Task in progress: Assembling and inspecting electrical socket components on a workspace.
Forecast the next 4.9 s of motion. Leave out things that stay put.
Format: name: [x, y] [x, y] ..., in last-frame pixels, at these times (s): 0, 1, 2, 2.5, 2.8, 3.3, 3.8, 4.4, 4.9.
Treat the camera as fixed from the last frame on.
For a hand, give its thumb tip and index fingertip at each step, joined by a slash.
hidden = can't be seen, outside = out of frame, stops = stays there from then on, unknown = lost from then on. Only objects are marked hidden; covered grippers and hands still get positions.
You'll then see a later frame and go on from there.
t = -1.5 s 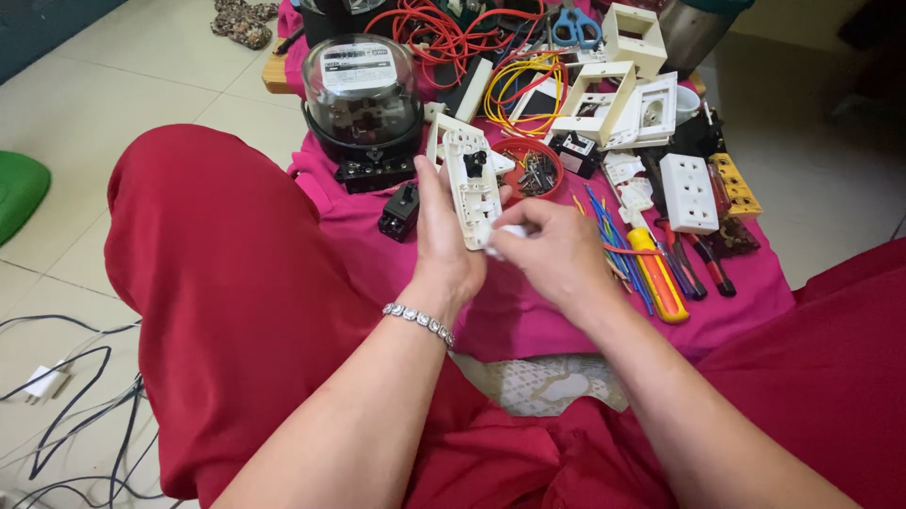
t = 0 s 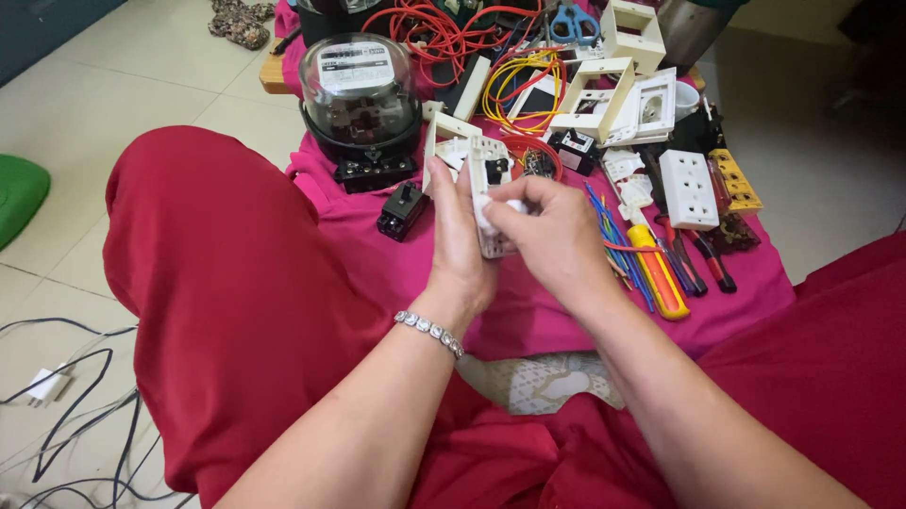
white socket plate with switch: [491, 198] [502, 193] [506, 209] [503, 202] [515, 213] [513, 216] [495, 207] [481, 196] [521, 229]
white cotton wad: [501, 211] [522, 203] [517, 195] [556, 165] [554, 183] [567, 167] [545, 201] [521, 193] [546, 174]
left hand: [421, 164]/[470, 148] [463, 162]/[487, 159] [465, 167]/[499, 158] [432, 151]/[509, 151] [456, 162]/[519, 168] [464, 159]/[512, 173] [452, 148]/[491, 173] [448, 172]/[441, 147] [501, 169]/[543, 192]
right hand: [485, 213]/[487, 198] [497, 211]/[506, 198] [506, 196]/[504, 186] [567, 166]/[567, 152] [544, 184]/[540, 171] [572, 169]/[573, 163] [542, 205]/[541, 204] [520, 189]/[524, 178] [530, 186]/[529, 166]

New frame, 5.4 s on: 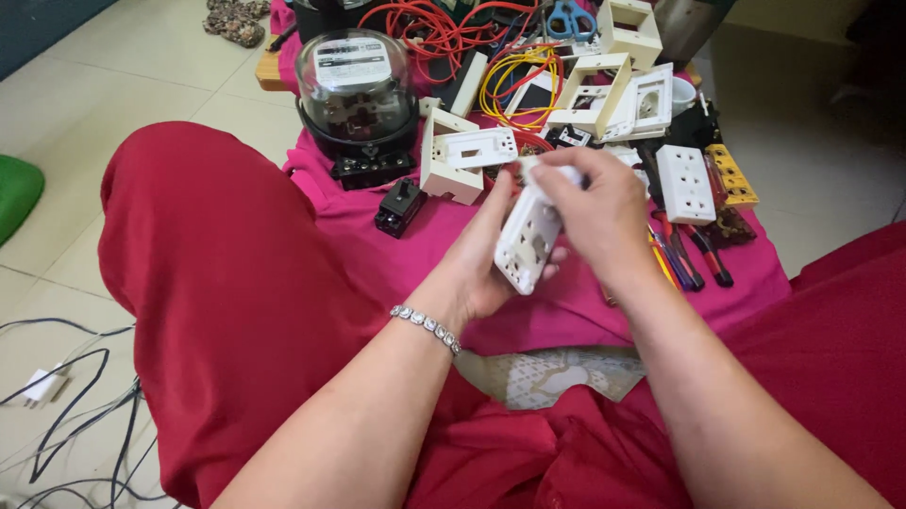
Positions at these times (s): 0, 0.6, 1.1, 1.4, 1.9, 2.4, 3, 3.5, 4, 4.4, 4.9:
white socket plate with switch: [531, 236] [530, 224] [484, 205] [496, 213] [504, 217] [481, 194] [471, 189] [458, 177] stops
white cotton wad: [549, 174] [561, 176] [523, 219] [510, 214] [527, 204] [497, 222] [500, 227] [504, 228] [503, 224] [493, 232] [490, 240]
left hand: [509, 165]/[554, 201] [501, 166]/[543, 191] [443, 165]/[491, 166] [463, 177]/[508, 184] [467, 173]/[511, 181] [434, 157]/[479, 161] [416, 154]/[471, 156] [391, 142]/[451, 142] [397, 140]/[453, 142] [397, 140]/[447, 139] [398, 141]/[444, 143]
right hand: [536, 179]/[539, 166] [544, 177]/[546, 160] [500, 222]/[505, 206] [488, 213]/[495, 197] [504, 199]/[510, 188] [479, 220]/[480, 208] [472, 231]/[470, 217] [480, 236]/[478, 223] [481, 230]/[481, 216] [493, 220]/[497, 208] [472, 236]/[478, 224]

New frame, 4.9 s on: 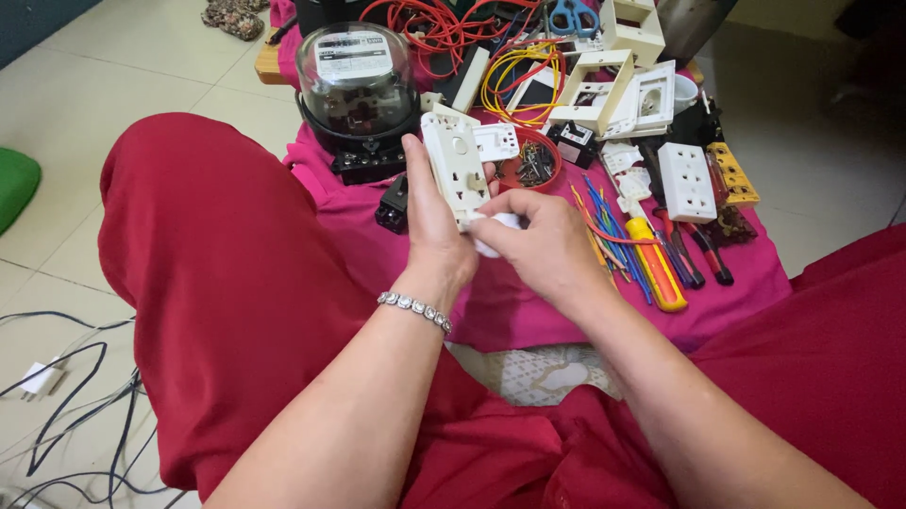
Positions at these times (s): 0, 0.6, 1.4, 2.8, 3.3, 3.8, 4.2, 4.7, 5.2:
white socket plate with switch: [459, 171] [460, 169] [484, 189] [496, 200] [495, 187] [479, 183] [477, 178] [498, 179] [481, 177]
white cotton wad: [494, 235] [508, 202] [516, 192] [519, 193] [551, 173] [542, 179] [528, 207] [547, 214] [528, 202]
left hand: [403, 133]/[449, 137] [400, 133]/[449, 131] [442, 148]/[476, 147] [484, 162]/[492, 170] [489, 157]/[479, 160] [495, 161]/[501, 173] [493, 155]/[493, 169] [522, 172]/[514, 177] [495, 160]/[488, 168]
right hand: [476, 231]/[482, 218] [516, 193]/[519, 191] [504, 203]/[508, 181] [523, 203]/[529, 194] [546, 184]/[545, 178] [555, 180]/[558, 169] [527, 206]/[530, 195] [544, 190]/[551, 195] [521, 216]/[526, 188]

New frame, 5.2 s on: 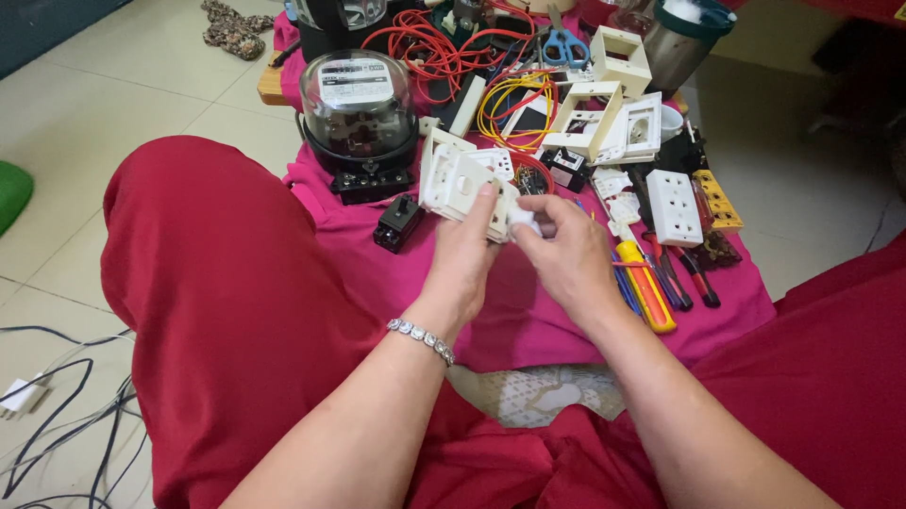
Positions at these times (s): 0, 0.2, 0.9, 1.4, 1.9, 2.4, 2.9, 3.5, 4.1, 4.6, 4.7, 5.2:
white socket plate with switch: [477, 195] [491, 196] [488, 193] [495, 188] [490, 183] [488, 188] [486, 192] [459, 184] [473, 194] [476, 197] [459, 194] [491, 204]
white cotton wad: [522, 219] [532, 213] [524, 218] [528, 220] [513, 262] [528, 229] [532, 219] [505, 238] [541, 202] [539, 224] [522, 236] [573, 190]
left hand: [492, 180]/[484, 186] [514, 192]/[506, 190] [515, 190]/[510, 190] [523, 204]/[519, 203] [518, 199]/[523, 202] [519, 194]/[510, 192] [508, 189]/[500, 189] [478, 171]/[480, 174] [481, 177]/[492, 183] [484, 179]/[484, 183] [473, 177]/[473, 180] [505, 193]/[506, 196]
right hand: [516, 233]/[521, 206] [525, 222]/[534, 212] [524, 220]/[529, 208] [524, 227]/[526, 217] [508, 247]/[507, 241] [524, 218]/[532, 209] [527, 217]/[534, 206] [504, 229]/[507, 222] [550, 192]/[554, 185] [534, 205]/[535, 205] [522, 216]/[521, 217] [578, 174]/[581, 176]

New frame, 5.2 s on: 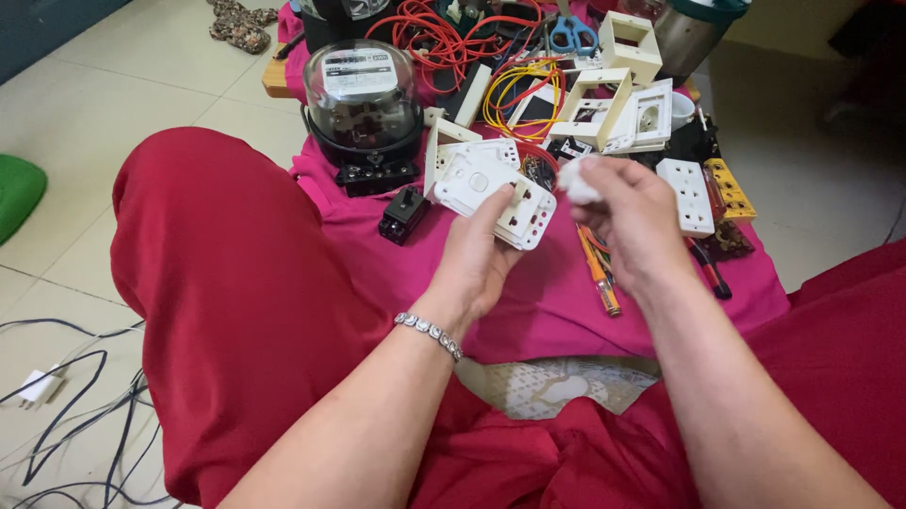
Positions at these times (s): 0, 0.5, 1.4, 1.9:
white socket plate with switch: [494, 197] [511, 209] [500, 211] [532, 234]
white cotton wad: [578, 181] [533, 195] [532, 193] [553, 177]
left hand: [508, 185]/[510, 188] [471, 154]/[520, 178] [516, 172]/[511, 202] [546, 238]/[544, 245]
right hand: [583, 164]/[586, 166] [530, 206]/[531, 188] [523, 200]/[529, 187] [546, 185]/[548, 173]

